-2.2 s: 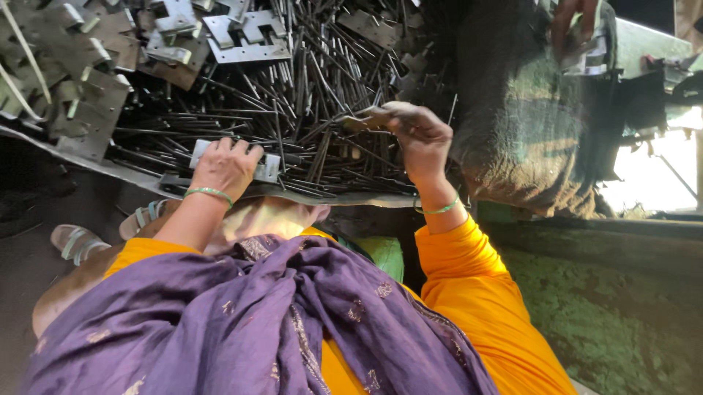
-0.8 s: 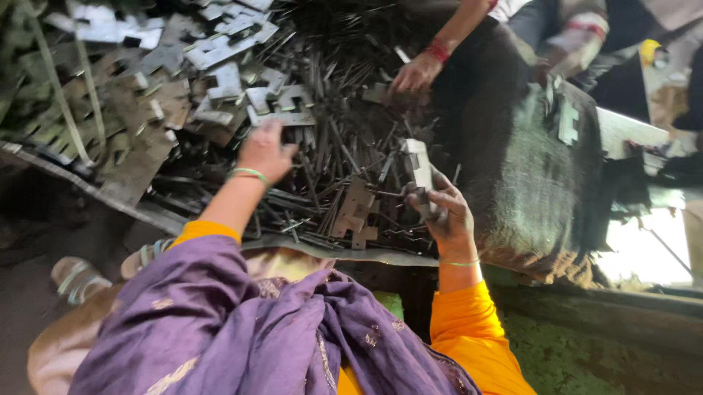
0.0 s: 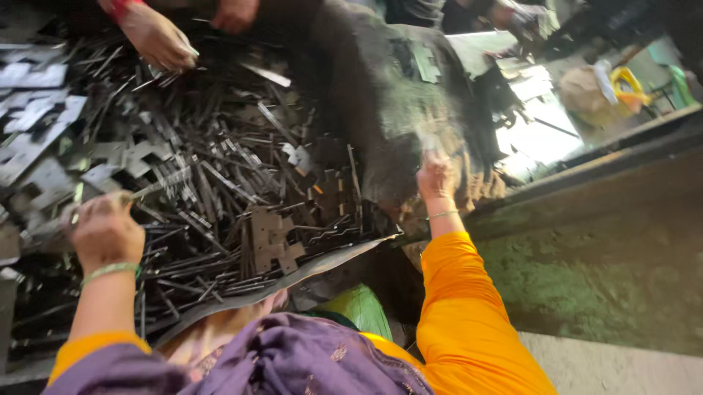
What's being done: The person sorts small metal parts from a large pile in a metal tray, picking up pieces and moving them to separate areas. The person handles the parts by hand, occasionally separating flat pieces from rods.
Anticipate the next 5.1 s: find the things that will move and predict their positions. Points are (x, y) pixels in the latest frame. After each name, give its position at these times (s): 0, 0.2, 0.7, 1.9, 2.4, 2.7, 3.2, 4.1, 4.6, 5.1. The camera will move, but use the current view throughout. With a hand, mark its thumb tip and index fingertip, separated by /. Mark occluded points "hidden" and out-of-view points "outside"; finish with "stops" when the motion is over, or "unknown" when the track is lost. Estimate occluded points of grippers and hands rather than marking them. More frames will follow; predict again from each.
silver notched hinge plate: (123, 201) (170, 208) (117, 247) (175, 272) (93, 287) (152, 289) (218, 235) (412, 127) (412, 127) hidden
brownish notched hinge plate: (265, 239) (265, 239) (265, 239) (270, 232) (281, 218) (275, 199) (230, 245) (409, 130) (409, 130) hidden
grey notched hinge plate: outside outside outside outside outside outside outside (168, 261) (9, 318) (149, 261)
left hand: (126, 204)/(128, 206) (147, 226)/(135, 220) (33, 255)/(60, 228) (204, 273)/(201, 259) (127, 247)/(119, 244) (173, 256)/(169, 230) (204, 253)/(176, 233) (173, 263)/(171, 253) (73, 312)/(18, 257) (165, 256)/(167, 247)
right hand: (427, 157)/(426, 142) (433, 155)/(438, 145) (341, 182)/(340, 159) (274, 218)/(265, 201) (304, 196)/(299, 179) (299, 213)/(290, 195) (265, 234)/(244, 211) (339, 171)/(342, 153) (286, 231)/(268, 208) (296, 240)/(283, 224)

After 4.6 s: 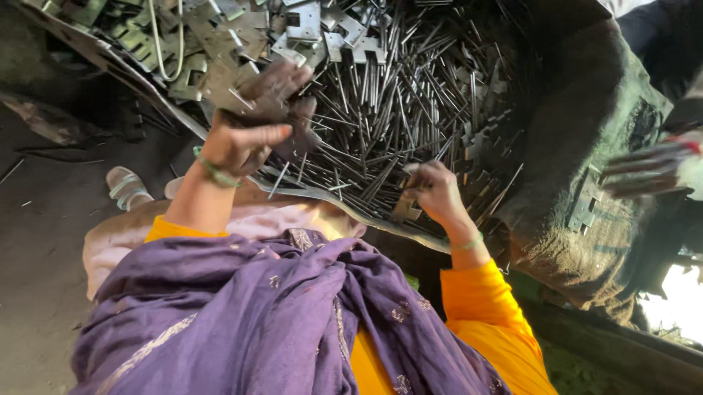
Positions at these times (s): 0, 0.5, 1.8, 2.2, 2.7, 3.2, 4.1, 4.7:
grey notched hinge plate: (267, 106) (304, 140) (507, 150) (593, 189) (584, 197) hidden hidden hidden
brownish notched hinge plate: (409, 201) (397, 198) (505, 159) (589, 195) (577, 198) hidden hidden hidden
grey notched hinge plate: (215, 101) (215, 101) (217, 104) (255, 107) (314, 176) (224, 117) (286, 124) (340, 165)
brownish notched hinge plate: hidden hidden hidden hidden hidden (474, 150) (435, 165) (370, 166)
left hand: (282, 134)/(286, 71) (313, 145)/(318, 140) (251, 122)/(234, 105) (260, 136)/(262, 120) (306, 167)/(304, 161) (255, 143)/(252, 98) (305, 144)/(311, 138) (337, 156)/(355, 146)
right hand: (405, 197)/(408, 169) (413, 210)/(413, 190) (495, 177)/(500, 161) (570, 193)/(600, 173) (463, 152)/(497, 137) (467, 157)/(481, 141) (463, 167)/(465, 158) (385, 192)/(387, 177)

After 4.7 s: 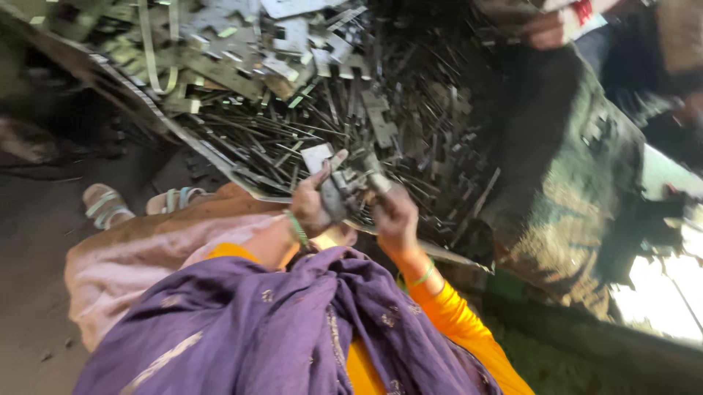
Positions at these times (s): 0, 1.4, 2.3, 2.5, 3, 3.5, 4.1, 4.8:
grey notched hinge plate: (325, 176) (559, 213) (559, 213) hidden hidden hidden hidden hidden
brownish notched hinge plate: (357, 176) (553, 213) (553, 213) hidden hidden hidden hidden hidden
silver notched hinge plate: (220, 75) (291, 169) (293, 163) (289, 164) (269, 167) (315, 186) (522, 163) (565, 214)
brownish notched hinge plate: hidden (375, 184) (412, 188) (471, 159) (276, 168) (324, 184) (517, 172) (557, 213)
silver notched hinge plate: hidden hidden hidden hidden hidden hidden (291, 147) (272, 148)
left hand: (324, 167)/(341, 157) (294, 134)/(290, 140) (298, 160)/(311, 152) (291, 178)/(303, 150) (296, 171)/(282, 136) (332, 173)/(327, 160) (286, 151)/(287, 129) (287, 150)/(289, 151)
right hand: (372, 201)/(373, 186) (506, 196)/(512, 191) (435, 183)/(425, 177) (453, 174)/(462, 154) (345, 169)/(354, 150) (338, 186)/(334, 168) (511, 190)/(508, 184) (390, 151)/(405, 132)

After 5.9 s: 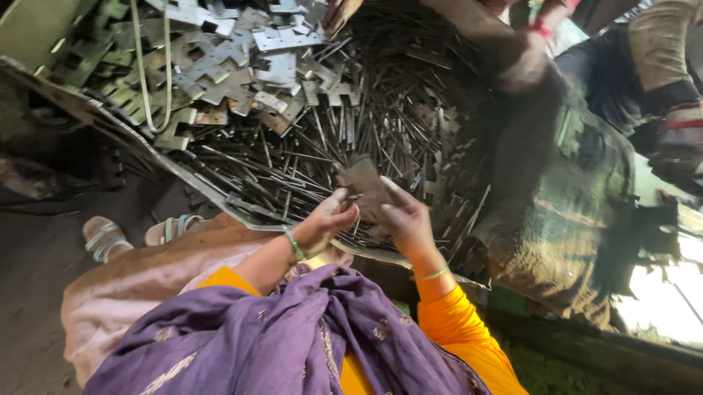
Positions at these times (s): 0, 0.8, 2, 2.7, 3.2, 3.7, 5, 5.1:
silver notched hinge plate: (358, 194) (546, 234) hidden hidden hidden hidden hidden hidden
grey notched hinge plate: (369, 189) (540, 236) hidden hidden hidden hidden hidden hidden
left hand: (355, 209)/(359, 189) (276, 174)/(279, 162) (240, 288)/(249, 272) outside/(15, 394) (107, 293)/(118, 303) (148, 255)/(163, 264) (284, 203)/(277, 202) (242, 148)/(231, 143)
right hand: (386, 208)/(381, 183) (526, 237)/(532, 230) (387, 249)/(382, 230) (272, 296)/(256, 246) (304, 329)/(295, 305) (469, 211)/(488, 195) (431, 226)/(429, 216) (434, 221)/(431, 208)

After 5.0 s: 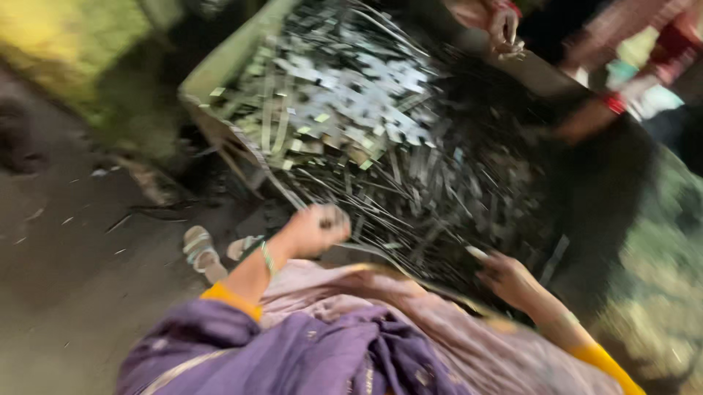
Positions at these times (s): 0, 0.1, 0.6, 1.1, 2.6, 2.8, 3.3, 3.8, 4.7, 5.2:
U-shaped metal tongs: (275, 104) (275, 104) (275, 87) (297, 117) (444, 168) (422, 155) (370, 108) (490, 125) (591, 262) (563, 227)
left hand: (342, 232)/(337, 231) (315, 181)/(306, 177) (281, 145)/(276, 134) (315, 157)/(309, 151) (294, 148)/(291, 126) (286, 141)/(271, 118) (284, 151)/(274, 126) (296, 146)/(294, 145) (273, 157)/(274, 148) (241, 175)/(244, 163)
right hand: (485, 276)/(483, 265) (489, 270)/(485, 256) (490, 274)/(485, 258) (473, 270)/(470, 258) (467, 199)/(449, 185) (447, 206)/(441, 173) (375, 147)/(382, 133) (514, 201)/(520, 163) (569, 283)/(611, 289) (542, 247)/(543, 247)

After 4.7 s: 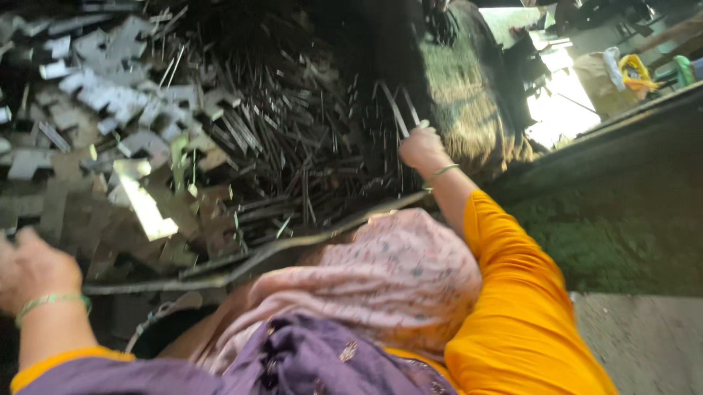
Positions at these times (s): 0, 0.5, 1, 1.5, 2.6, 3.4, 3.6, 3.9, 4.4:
U-shaped metal tongs: (403, 115) (370, 101) (393, 114) (373, 141) (330, 158) (286, 129) (337, 152) (316, 168) (340, 135)
left hand: (41, 253)/(33, 243) (23, 303)/(13, 288) (41, 274)/(40, 262) (31, 288)/(28, 276) (16, 311)/(17, 289) (25, 298)/(19, 281) (36, 290)/(30, 275) (28, 284)/(26, 277) (31, 278)/(30, 278)
right hand: (404, 140)/(429, 122) (372, 125)/(374, 124) (412, 143)/(420, 135) (401, 150)/(399, 152) (333, 148)/(334, 141) (285, 137)/(276, 129) (351, 150)/(346, 137) (316, 163)/(319, 147) (339, 137)/(343, 123)

